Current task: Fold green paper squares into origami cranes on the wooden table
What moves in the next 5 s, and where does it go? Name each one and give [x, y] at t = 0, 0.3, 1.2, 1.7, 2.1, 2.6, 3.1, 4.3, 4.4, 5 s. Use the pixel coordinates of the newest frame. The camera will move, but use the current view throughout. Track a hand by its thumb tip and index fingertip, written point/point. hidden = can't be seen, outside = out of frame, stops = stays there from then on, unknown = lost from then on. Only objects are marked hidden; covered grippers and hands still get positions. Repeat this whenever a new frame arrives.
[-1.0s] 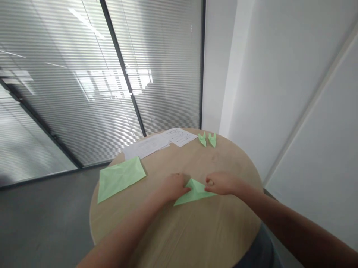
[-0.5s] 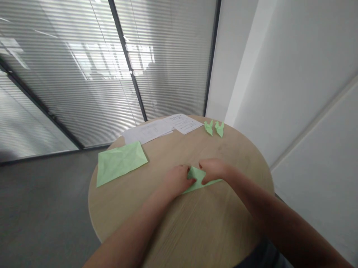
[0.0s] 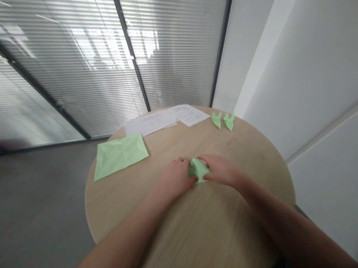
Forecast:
green origami paper being folded: [199, 170] [198, 170] [192, 149] [196, 147] [189, 172] [190, 177] [191, 170] [195, 157] [198, 152] [200, 166]
left hand: [195, 178]/[189, 169] [192, 175]/[189, 162] [177, 154]/[188, 156] [164, 150]/[174, 137] [188, 152]/[188, 156] [179, 147]/[179, 155] [185, 149]/[185, 151] [179, 145]/[178, 148] [184, 149]/[185, 149] [202, 169]/[195, 164]
right hand: [206, 177]/[197, 160] [205, 177]/[194, 155] [202, 147]/[190, 147] [204, 151]/[196, 141] [198, 165]/[189, 162] [198, 169]/[188, 165] [199, 163]/[190, 159] [204, 158]/[195, 151] [206, 154]/[198, 148] [204, 154]/[198, 155]

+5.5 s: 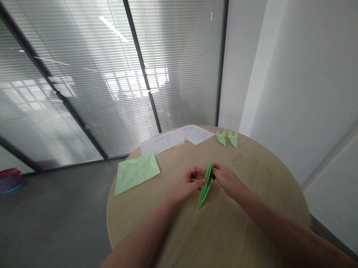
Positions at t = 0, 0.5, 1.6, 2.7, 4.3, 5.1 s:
green origami paper being folded: [206, 183] [207, 186] [201, 175] [201, 175] [202, 176] [200, 186]
left hand: [209, 181]/[204, 178] [208, 183]/[204, 179] [198, 170]/[192, 175] [199, 171]/[198, 162] unknown
right hand: [209, 171]/[206, 173] [208, 172]/[206, 174] [199, 177]/[205, 174] [196, 179]/[203, 175] [205, 169]/[199, 162] [209, 180]/[198, 177]

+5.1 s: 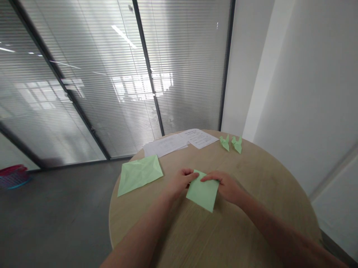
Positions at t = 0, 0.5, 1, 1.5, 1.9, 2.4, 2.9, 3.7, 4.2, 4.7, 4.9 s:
green origami paper being folded: [203, 191] [202, 188] [200, 188] [204, 174] [203, 171] [204, 170] [200, 186] [204, 177] [206, 176] [209, 187] [208, 187]
left hand: [201, 174]/[198, 178] [199, 172]/[194, 176] [194, 166]/[194, 172] [196, 167]/[196, 177] [192, 164]/[189, 171] [186, 160]/[184, 168] [196, 169]/[195, 176] [196, 169]/[194, 178] [189, 165]/[188, 171] [202, 187]/[205, 179] [202, 186]/[204, 176]
right hand: [213, 186]/[201, 182] [206, 175]/[204, 175] [203, 183]/[205, 187] [211, 167]/[207, 172] [212, 165]/[215, 171] [213, 164]/[221, 171] [206, 175]/[213, 180] [211, 170]/[211, 175] [213, 169]/[212, 174] [212, 177]/[208, 172] [209, 180]/[205, 173]

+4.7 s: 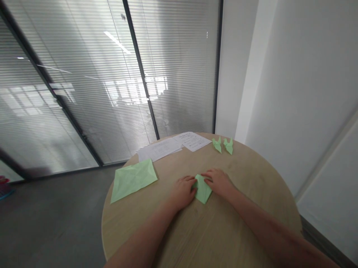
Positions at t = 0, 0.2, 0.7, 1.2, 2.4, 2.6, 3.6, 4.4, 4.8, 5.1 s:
left hand: [195, 189]/[199, 181] [195, 189]/[198, 179] [197, 188]/[193, 175] [192, 192]/[191, 182] [185, 187]/[183, 192] [188, 190]/[188, 192] [182, 178]/[182, 172] [183, 178]/[180, 173] [187, 184]/[185, 177] [186, 180]/[185, 178]
right hand: [205, 179]/[201, 175] [202, 182]/[199, 175] [200, 184]/[199, 173] [206, 188]/[202, 177] [206, 188]/[202, 177] [207, 186]/[203, 177] [224, 174]/[217, 168] [211, 183]/[207, 176] [207, 192]/[200, 184] [207, 181]/[203, 172]

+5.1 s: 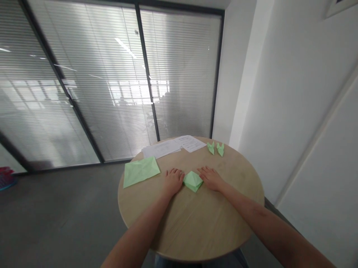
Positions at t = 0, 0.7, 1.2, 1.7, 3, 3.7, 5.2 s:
green origami paper being folded: [192, 181] [193, 172] [192, 171] [192, 171] [193, 176] [193, 173] [195, 164]
left hand: [183, 174]/[183, 173] [188, 171]/[185, 169] [187, 170]/[185, 169] [186, 171]/[185, 169] [186, 172]/[186, 174] [188, 165]/[186, 164] [187, 165]/[186, 169]
right hand: [200, 176]/[197, 169] [197, 169]/[197, 165] [196, 168]/[198, 167] [196, 168]/[197, 166] [196, 172]/[196, 168] [196, 167]/[195, 169] [201, 161]/[199, 164]

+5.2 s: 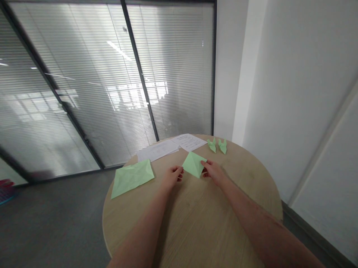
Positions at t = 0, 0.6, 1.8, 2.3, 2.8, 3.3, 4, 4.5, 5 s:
left hand: [184, 167]/[183, 172] [184, 167]/[182, 171] [181, 164]/[180, 169] [184, 166]/[182, 169] [185, 166]/[183, 170] [184, 167]/[181, 164] [181, 163]/[179, 168] [181, 163]/[180, 168] [181, 163]/[182, 165]
right hand: [201, 161]/[199, 164] [200, 162]/[198, 164] [200, 163]/[198, 165] [196, 166]/[196, 168] [197, 163]/[196, 166] [195, 167]/[194, 168] [198, 163]/[197, 164] [192, 169]/[192, 169] [193, 173]/[192, 173]

